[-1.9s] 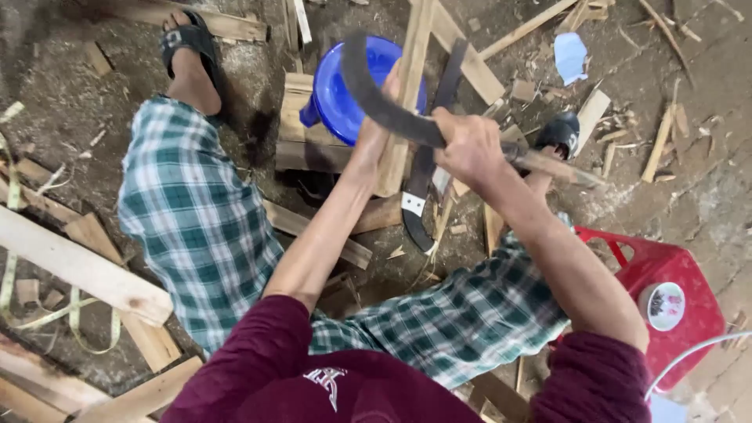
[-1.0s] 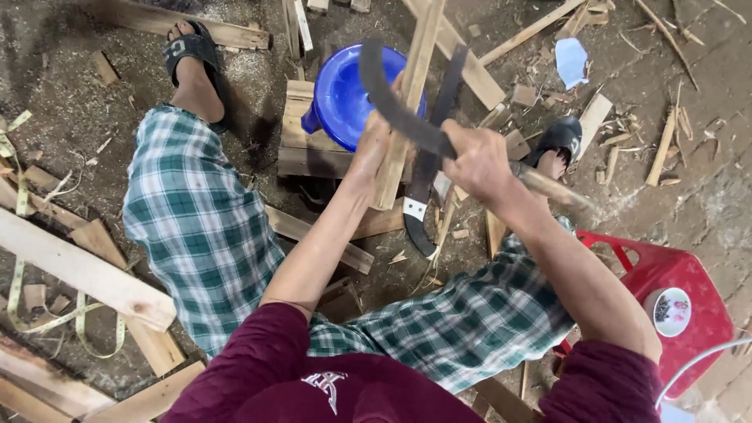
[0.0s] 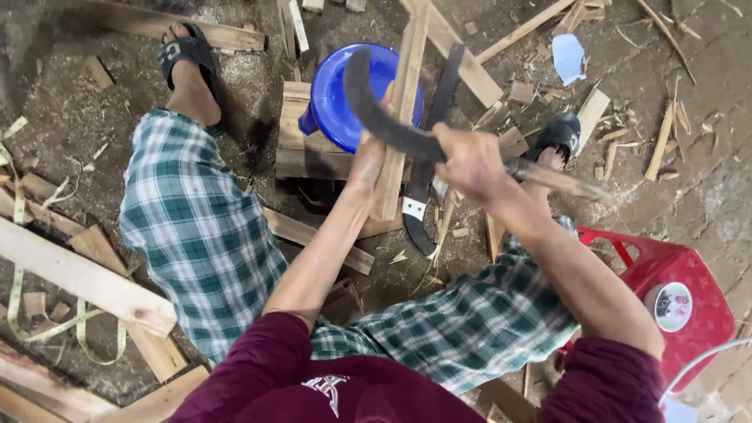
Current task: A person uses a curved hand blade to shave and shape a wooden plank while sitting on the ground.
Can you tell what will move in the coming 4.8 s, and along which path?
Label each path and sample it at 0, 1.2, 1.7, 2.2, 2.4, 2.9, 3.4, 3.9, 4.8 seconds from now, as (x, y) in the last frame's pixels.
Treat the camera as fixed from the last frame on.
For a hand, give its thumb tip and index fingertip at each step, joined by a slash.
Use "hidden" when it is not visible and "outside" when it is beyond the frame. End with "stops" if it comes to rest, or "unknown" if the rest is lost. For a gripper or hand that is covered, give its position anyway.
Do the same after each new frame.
curved blade with wooden handle: (430, 148) (436, 148) (447, 128) (444, 130) (468, 120) (497, 112) (491, 120) (472, 134) (460, 130)
short wooden plank: (401, 114) (406, 120) (415, 123) (416, 136) (428, 143) (409, 136) (371, 99) (409, 156) (416, 173)
left hand: (392, 122)/(402, 107) (399, 114)/(414, 130) (406, 115)/(412, 99) (406, 129)/(412, 111) (423, 134)/(426, 112) (405, 125)/(411, 109) (391, 125)/(386, 88) (384, 166)/(412, 110) (424, 125)/(415, 99)
right hand: (437, 162)/(438, 143) (438, 144)/(445, 148) (455, 128)/(456, 132) (456, 146)/(461, 135) (468, 135)/(474, 123) (494, 119)/(491, 120) (488, 127)/(479, 133) (457, 134)/(453, 119) (460, 146)/(463, 134)

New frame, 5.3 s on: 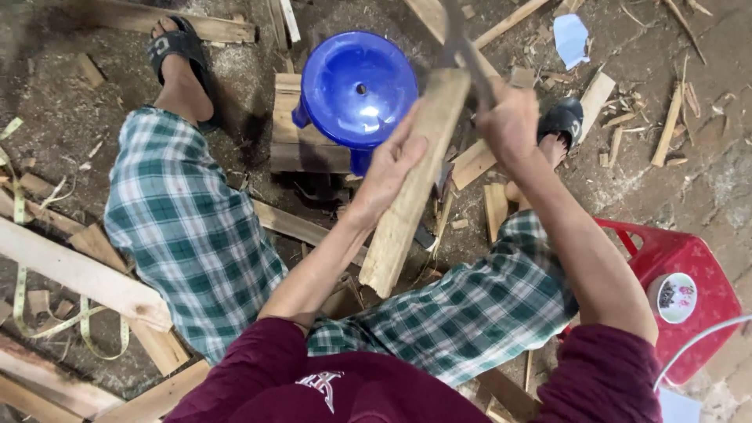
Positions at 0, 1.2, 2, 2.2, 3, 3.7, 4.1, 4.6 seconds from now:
curved blade with wooden handle: (484, 92) (451, 133) (452, 119) (452, 127) (471, 103) (490, 108) (484, 116) (460, 133)
short wooden plank: (415, 180) (406, 153) (405, 158) (406, 158) (408, 177) (383, 141) (385, 135) (399, 125)
left hand: (429, 142)/(421, 98) (411, 109)/(427, 93) (406, 110)/(417, 85) (405, 123)/(414, 93) (413, 134)/(420, 109) (379, 98)/(391, 100) (377, 104)/(395, 90) (391, 79)/(398, 66)
right hand: (476, 89)/(479, 94) (454, 138)/(456, 144) (459, 134)/(459, 122) (457, 135)/(456, 132) (472, 114)/(476, 108) (489, 111)/(478, 120) (480, 121)/(477, 129) (460, 124)/(461, 147)

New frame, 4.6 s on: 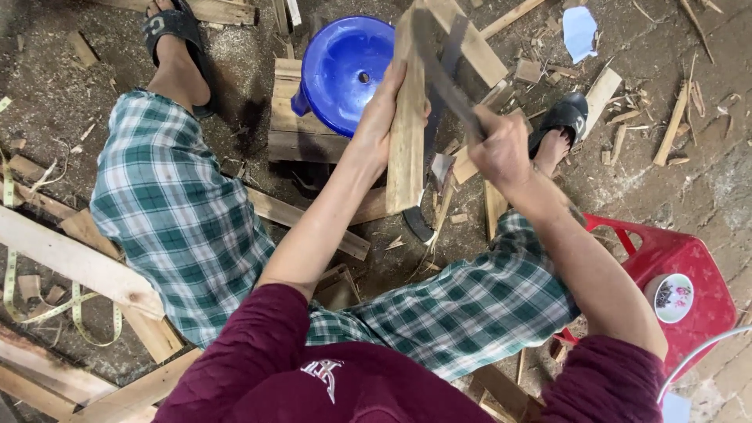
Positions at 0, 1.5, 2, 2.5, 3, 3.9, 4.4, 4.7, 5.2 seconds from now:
curved blade with wooden handle: (470, 122) (439, 138) (452, 110) (437, 133) (455, 121) (475, 114) (464, 116) (465, 117) (478, 92)
short wooden plank: (408, 112) (409, 99) (422, 119) (402, 118) (412, 133) (420, 156) (415, 154) (416, 153) (417, 165)
left hand: (402, 62)/(409, 49) (409, 49)/(416, 22) (424, 82)/(435, 79) (415, 81)/(422, 73) (415, 84)/(426, 76) (431, 112)/(432, 83) (425, 112)/(421, 90) (422, 111)/(420, 85) (429, 127)/(424, 91)
right hand: (470, 113)/(470, 137) (439, 139)/(448, 142) (459, 122)/(459, 114) (440, 155)/(441, 139) (464, 137)/(458, 123) (481, 122)/(480, 123) (472, 132)/(471, 117) (471, 127)/(469, 121) (481, 91)/(474, 105)

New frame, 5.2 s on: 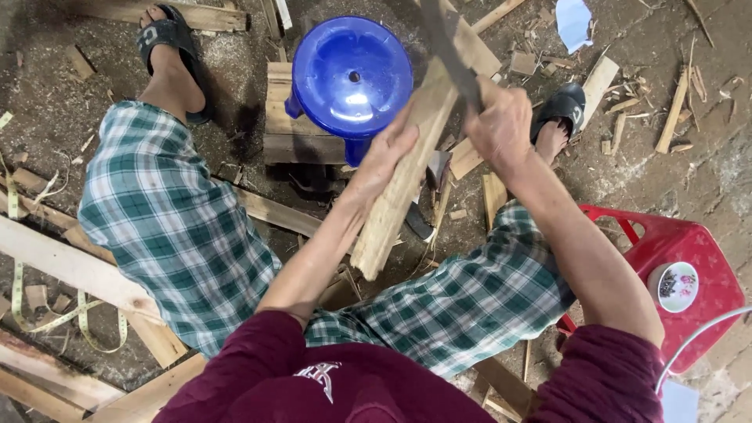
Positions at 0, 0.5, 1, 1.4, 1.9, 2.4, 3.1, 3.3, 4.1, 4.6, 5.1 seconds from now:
curved blade with wooden handle: (469, 89) (467, 95) (495, 82) (506, 102) (509, 94) (493, 101) (491, 101) (492, 106) (449, 123) (452, 124) (477, 100)
short wooden plank: (409, 166) (411, 171) (416, 166) (409, 176) (417, 181) (382, 135) (371, 104) (396, 133) (412, 137) (406, 136) (415, 156)
left hand: (417, 127)/(413, 91) (416, 134)/(414, 100) (420, 137)/(429, 97) (419, 148)/(432, 110) (422, 155)/(433, 117) (378, 100)/(395, 120) (332, 84)/(348, 79) (391, 125)/(396, 84) (419, 103)/(421, 80) (404, 97)/(424, 118) (424, 114)/(435, 89)
right hand: (471, 88)/(465, 103) (474, 96)/(469, 110) (492, 73)/(493, 106) (483, 90)/(474, 78) (497, 85)/(505, 105) (471, 97)/(474, 77) (470, 95)/(472, 94) (468, 96)/(469, 95) (457, 133)/(462, 130) (463, 123)/(469, 137) (476, 111)/(479, 115)

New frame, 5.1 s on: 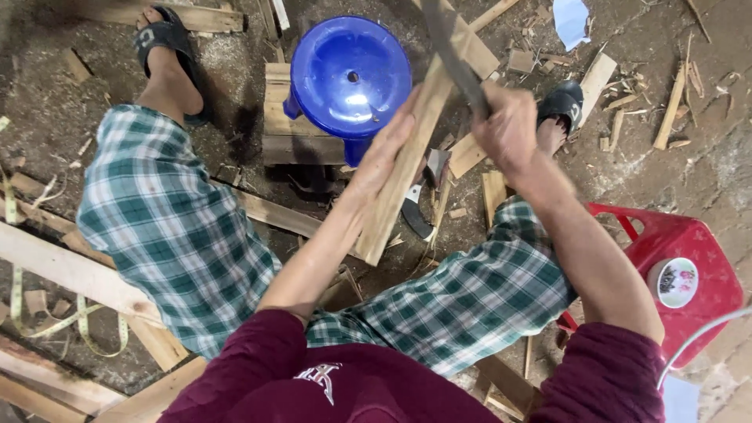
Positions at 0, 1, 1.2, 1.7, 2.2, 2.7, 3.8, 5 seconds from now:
curved blade with wooden handle: (474, 95) (463, 111) (486, 85) (453, 117) (484, 79) (486, 101) (470, 108) (468, 94)
short wooden plank: (411, 153) (407, 153) (410, 163) (405, 152) (407, 162) (400, 152) (413, 172) (412, 173)
left hand: (420, 110)/(431, 85) (408, 121)/(419, 88) (418, 134)/(422, 99) (404, 118)/(414, 87) (410, 131)/(419, 98) (400, 118)/(406, 83) (429, 142)/(420, 106) (423, 145)/(414, 109)
right hand: (472, 107)/(475, 110) (466, 111)/(462, 129) (490, 77)/(480, 97) (457, 125)/(456, 124) (473, 94)/(476, 90) (472, 103)/(472, 109) (468, 109)/(469, 120) (467, 112)/(468, 109)

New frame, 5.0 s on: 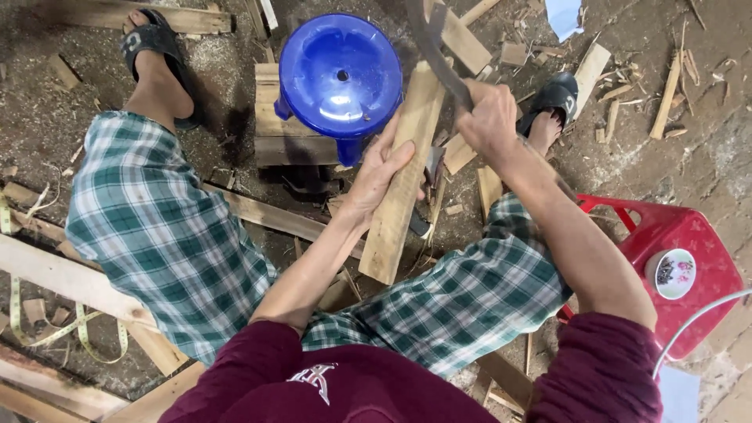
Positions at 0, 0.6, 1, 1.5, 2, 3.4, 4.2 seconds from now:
curved blade with wooden handle: (459, 90) (473, 76) (477, 91) (429, 122) (418, 136) (460, 103) (435, 121)
short wooden plank: (404, 173) (408, 176) (398, 153) (395, 100) (389, 90) (400, 136) (398, 115)
left hand: (414, 144)/(405, 108) (416, 152)/(415, 105) (402, 111)/(422, 88) (395, 63)/(409, 41) (392, 71)/(404, 67) (408, 120)/(418, 104) (401, 90)/(394, 67)
right hand: (459, 109)/(460, 106) (475, 69)/(473, 77) (477, 95)/(465, 97) (433, 135)/(436, 134) (416, 126)/(408, 134) (447, 103)/(441, 75) (434, 132)/(430, 132)

